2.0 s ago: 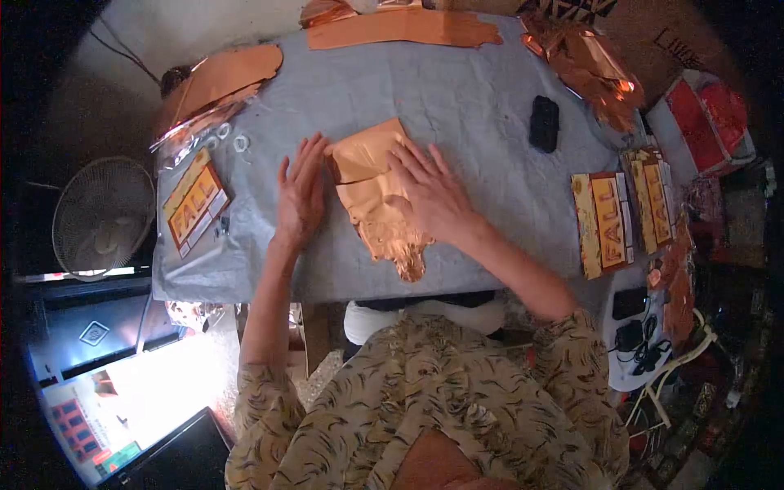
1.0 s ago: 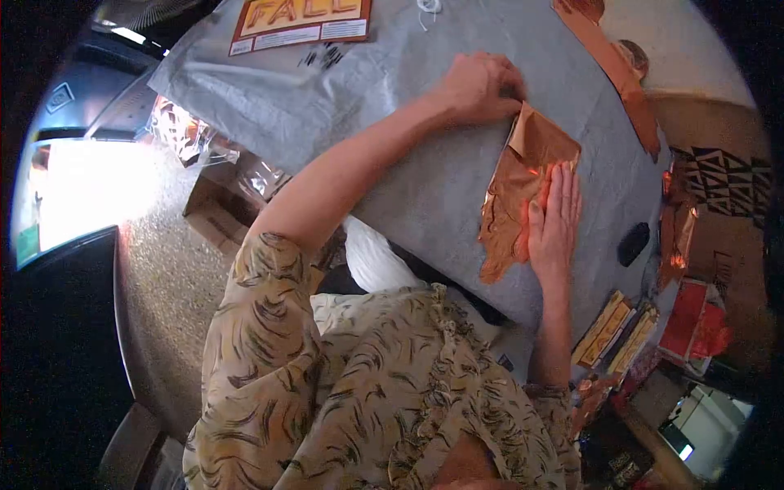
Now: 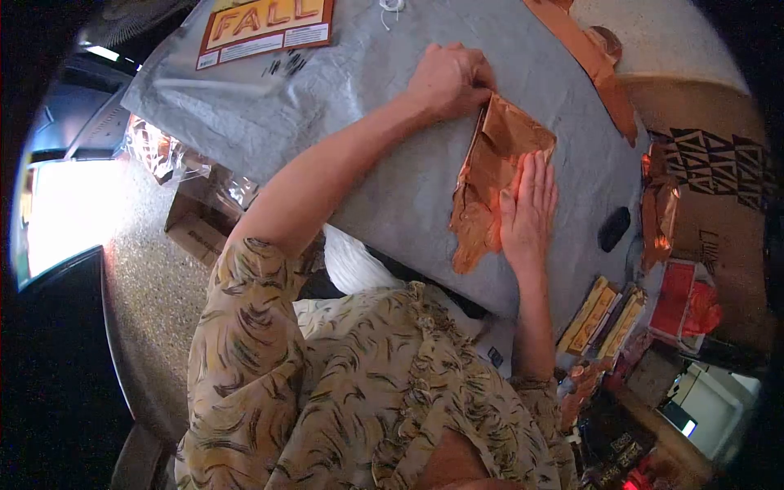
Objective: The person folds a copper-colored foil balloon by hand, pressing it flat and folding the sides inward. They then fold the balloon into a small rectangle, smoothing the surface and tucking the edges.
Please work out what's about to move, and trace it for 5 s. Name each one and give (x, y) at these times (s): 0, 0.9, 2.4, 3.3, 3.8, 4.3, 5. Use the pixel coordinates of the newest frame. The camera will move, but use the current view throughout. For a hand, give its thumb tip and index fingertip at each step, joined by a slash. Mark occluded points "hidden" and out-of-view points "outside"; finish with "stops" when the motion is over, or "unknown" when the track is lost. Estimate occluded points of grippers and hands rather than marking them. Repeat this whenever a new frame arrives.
copper foil balloon: (500, 174) (500, 183) (508, 185) (503, 187) (514, 179) (509, 180) (514, 154)
left hand: (487, 97)/(489, 91) (502, 111)/(522, 96) (451, 181)/(480, 179) (442, 188)/(462, 183) (455, 186)/(474, 175) (465, 185)/(492, 172) (479, 172)/(477, 161)

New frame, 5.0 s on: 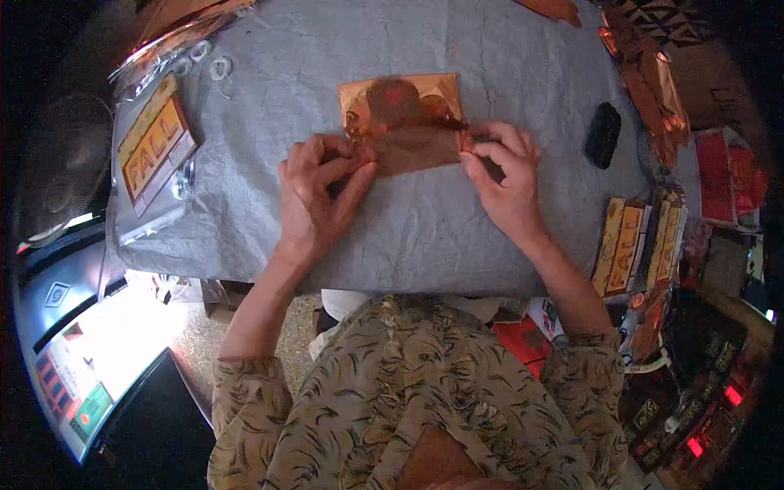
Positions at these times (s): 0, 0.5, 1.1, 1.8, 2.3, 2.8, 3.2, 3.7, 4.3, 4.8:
left hand: (369, 175)/(361, 165) (370, 165)/(362, 162) (366, 168)/(350, 165) (407, 168)/(407, 115) (374, 158)/(370, 106) (370, 147)/(355, 97) (393, 129)/(363, 89) (408, 134)/(391, 103) (383, 121)/(362, 123) (380, 121)/(357, 123)
right hand: (467, 161)/(475, 154) (451, 173)/(469, 139) (414, 198)/(432, 127) (417, 185)/(430, 120) (429, 171)/(440, 111) (426, 169)/(447, 112) (426, 170)/(447, 112) (425, 168)/(447, 111) (425, 169)/(446, 111) (404, 180)/(401, 122)

